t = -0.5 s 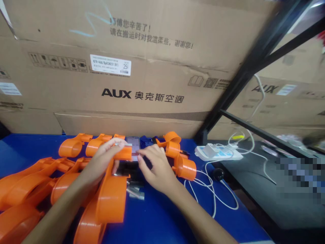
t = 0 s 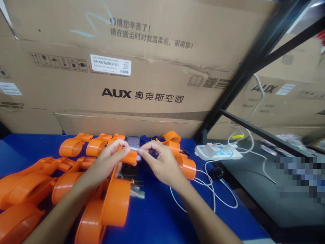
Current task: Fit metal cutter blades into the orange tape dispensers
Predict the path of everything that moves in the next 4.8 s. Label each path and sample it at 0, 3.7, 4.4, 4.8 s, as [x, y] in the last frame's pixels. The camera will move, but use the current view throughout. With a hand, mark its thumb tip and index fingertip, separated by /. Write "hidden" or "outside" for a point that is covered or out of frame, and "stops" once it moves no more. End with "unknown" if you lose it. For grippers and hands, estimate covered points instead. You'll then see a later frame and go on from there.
orange tape dispenser: [116, 193] [96, 208] [90, 209] [81, 206]
orange tape dispenser: hidden [126, 211] [144, 218] [135, 214]
metal cutter blade: hidden [134, 171] [150, 169] [142, 166]
right hand: [141, 149]/[141, 153] [134, 182]/[134, 170] [150, 178]/[147, 167] [142, 173]/[139, 163]

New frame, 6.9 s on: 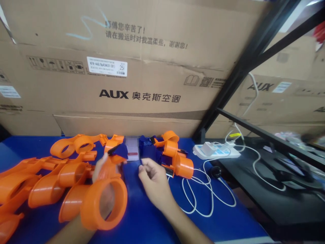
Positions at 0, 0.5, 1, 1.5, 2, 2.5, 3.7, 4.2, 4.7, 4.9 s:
orange tape dispenser: hidden hidden hidden [126, 205] [127, 208] [131, 200] [130, 210] [116, 203] [103, 196] [117, 202]
metal cutter blade: hidden hidden hidden [131, 158] [132, 161] [130, 156] [132, 164] [118, 157] [103, 149] [121, 154]
right hand: [139, 163]/[138, 168] [123, 181]/[123, 166] [139, 164]/[134, 158] [140, 169]/[140, 153] [142, 170]/[138, 152] [141, 167]/[136, 153] [143, 172]/[139, 162] [138, 170]/[139, 182] [127, 176]/[123, 179] [141, 165]/[135, 162]

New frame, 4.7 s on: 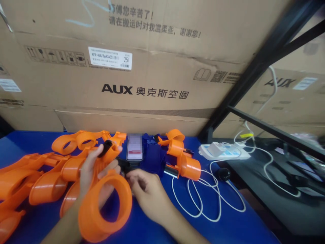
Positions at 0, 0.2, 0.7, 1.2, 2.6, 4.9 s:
orange tape dispenser: [105, 198] [120, 205] [125, 212] [115, 205] [85, 207] [66, 194]
metal cutter blade: [105, 148] [124, 153] [141, 162] [142, 178] hidden hidden
left hand: [104, 146]/[114, 150] [124, 151]/[129, 160] [134, 157]/[136, 166] [116, 145]/[127, 154] [93, 143]/[106, 147] [97, 220]/[102, 198]
right hand: [131, 177]/[126, 180] [146, 166]/[139, 163] [146, 167]/[143, 157] [140, 177]/[139, 175] [146, 195]/[139, 191] [183, 154]/[183, 149]

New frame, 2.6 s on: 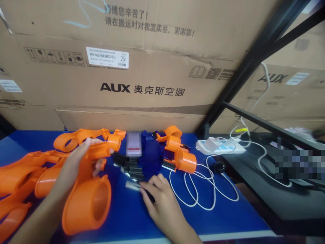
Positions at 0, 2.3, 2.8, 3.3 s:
orange tape dispenser: [87, 195] [70, 187] [74, 190] [74, 190]
orange tape dispenser: [171, 133] [171, 133] [169, 133] [179, 120]
left hand: [93, 139]/[106, 143] [99, 211]/[103, 191] unknown
right hand: [144, 187]/[138, 184] [180, 149]/[180, 145] [176, 133]/[170, 125] [193, 119]/[186, 112]

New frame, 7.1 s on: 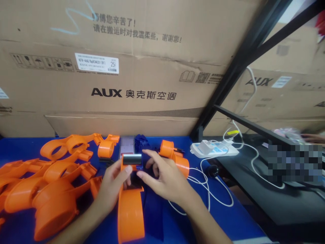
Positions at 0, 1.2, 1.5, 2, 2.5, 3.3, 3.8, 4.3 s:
orange tape dispenser: [131, 207] [130, 206] [130, 208] [122, 210] [125, 206] [120, 193] [120, 198] [121, 204]
metal cutter blade: [132, 159] [125, 161] [125, 162] [127, 164] [130, 163] [122, 153] [137, 177] hidden
left hand: [131, 165]/[132, 169] [130, 157]/[129, 176] [130, 158]/[131, 177] [131, 159]/[132, 168] [129, 155]/[132, 167] [116, 146]/[120, 166] unknown
right hand: [143, 171]/[143, 154] [139, 171]/[133, 154] [138, 172]/[134, 158] [145, 157]/[143, 160] [152, 136]/[153, 132] [126, 156]/[122, 153] [135, 179]/[136, 178] [131, 155]/[129, 151]

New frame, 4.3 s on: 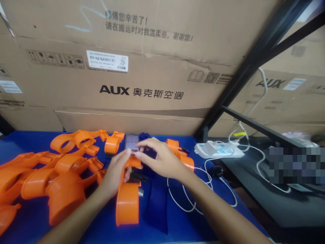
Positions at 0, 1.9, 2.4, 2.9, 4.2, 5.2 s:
orange tape dispenser: [66, 194] hidden [77, 198] [64, 204] stops
orange tape dispenser: [127, 198] [79, 230] [79, 230] [87, 242] [80, 147] [83, 141]
orange tape dispenser: [186, 161] [189, 161] [205, 157] [203, 157] [189, 169] [125, 173]
right hand: [138, 152]/[136, 147] [189, 160]/[187, 153] [208, 153]/[205, 148] [212, 152]/[207, 146] [208, 163]/[199, 152] [141, 172]/[133, 161]

